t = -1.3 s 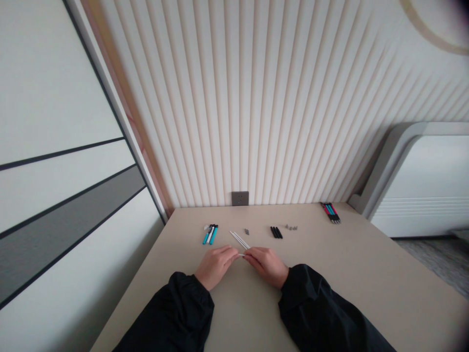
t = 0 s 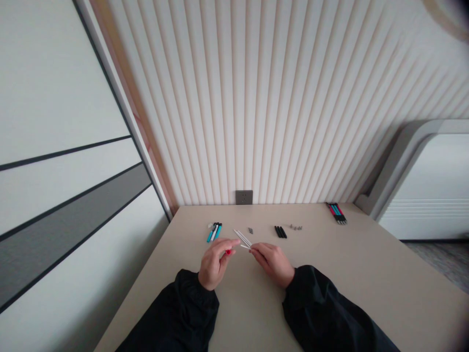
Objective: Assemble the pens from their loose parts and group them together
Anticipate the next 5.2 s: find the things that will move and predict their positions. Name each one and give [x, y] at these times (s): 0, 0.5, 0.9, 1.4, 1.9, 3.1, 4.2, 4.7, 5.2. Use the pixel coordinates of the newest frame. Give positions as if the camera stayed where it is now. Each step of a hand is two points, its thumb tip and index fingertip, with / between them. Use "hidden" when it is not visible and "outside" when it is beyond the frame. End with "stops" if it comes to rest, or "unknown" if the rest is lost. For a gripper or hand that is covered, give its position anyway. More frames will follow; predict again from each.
red pen barrel: [229, 252] [236, 249] [238, 249] hidden hidden hidden hidden hidden hidden
black pen grip: hidden hidden hidden [257, 253] [254, 248] [248, 252] [245, 255] stops
left hand: [231, 252]/[233, 247] [236, 251]/[241, 245] [240, 251]/[244, 246] [245, 257]/[245, 259] [241, 251]/[244, 252] [243, 255]/[242, 256] stops
right hand: [253, 252]/[249, 253] [253, 252]/[249, 253] [253, 252]/[249, 253] [250, 257]/[248, 248] [256, 250]/[251, 242] [253, 252]/[252, 259] [251, 254]/[253, 260] [251, 253]/[254, 262] [251, 256]/[257, 270]

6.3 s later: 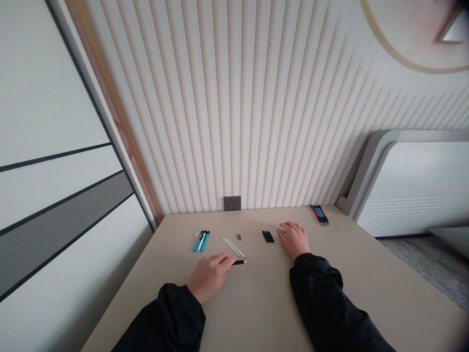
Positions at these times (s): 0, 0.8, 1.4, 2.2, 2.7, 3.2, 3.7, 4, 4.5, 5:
red pen barrel: hidden hidden hidden hidden [231, 257] [235, 245] stops
black pen grip: [239, 262] [236, 258] [236, 255] [238, 261] [240, 255] [251, 244] stops
silver pen tip: hidden hidden [247, 252] [244, 260] [248, 255] [258, 243] hidden hidden hidden [256, 245]
left hand: [231, 266]/[233, 264] [229, 263]/[232, 259] [229, 261]/[231, 258] [232, 264]/[233, 263] [231, 260]/[235, 254] [222, 248]/[224, 246] [222, 249]/[225, 244] [221, 246]/[224, 245] [223, 248]/[224, 245] [219, 245]/[222, 243]
right hand: [280, 230]/[279, 225] [279, 228]/[277, 230] [250, 251]/[248, 249] [244, 262]/[242, 261] [249, 256]/[245, 256] [258, 245]/[255, 243] [260, 242]/[260, 253] [259, 242]/[259, 251] [261, 241]/[258, 254] [256, 247]/[254, 245]

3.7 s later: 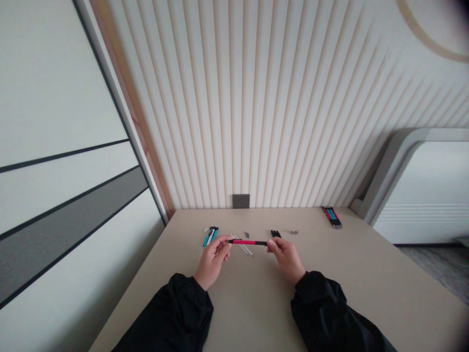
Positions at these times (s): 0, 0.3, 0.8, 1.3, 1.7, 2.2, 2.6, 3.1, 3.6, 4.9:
right hand: [268, 241]/[268, 252] [268, 240]/[267, 249] [269, 240]/[266, 252] [264, 245]/[262, 243] [265, 246]/[262, 241] [266, 243]/[263, 243] [266, 244]/[265, 251] [264, 247]/[261, 248] [262, 250]/[260, 255] [260, 252]/[258, 253]

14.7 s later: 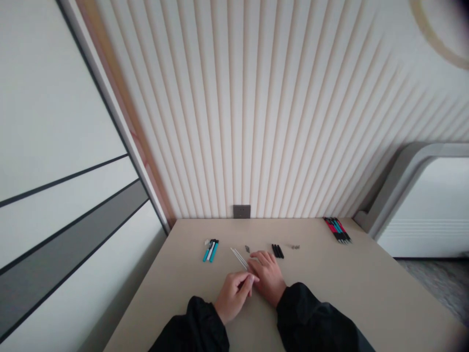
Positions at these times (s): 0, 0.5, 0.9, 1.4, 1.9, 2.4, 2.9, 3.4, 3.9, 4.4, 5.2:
blue pen barrel: [215, 251] [214, 248] [219, 256] [223, 251] [224, 251] [224, 251] [226, 255] [214, 248] [244, 265] [248, 273] [246, 276]
white ink refill: [242, 257] [242, 257] [243, 262] [246, 258] [247, 258] [245, 261] [249, 261] [252, 255] hidden hidden hidden
left hand: [254, 276]/[259, 283] [213, 255]/[216, 250] [219, 257]/[218, 256] [221, 258]/[224, 258] [226, 255]/[226, 253] [225, 255]/[215, 240] [226, 256]/[220, 246] [209, 249]/[206, 249] [233, 262]/[235, 260] [228, 261]/[232, 260] [205, 244]/[206, 246]
right hand: [252, 267]/[249, 266] [253, 267]/[252, 271] [255, 265]/[256, 271] [258, 264]/[258, 269] [260, 263]/[259, 266] [258, 265]/[257, 268] [261, 263]/[259, 266] [264, 260]/[259, 258] [251, 273]/[248, 262] [251, 278]/[247, 274] [250, 280]/[246, 277]

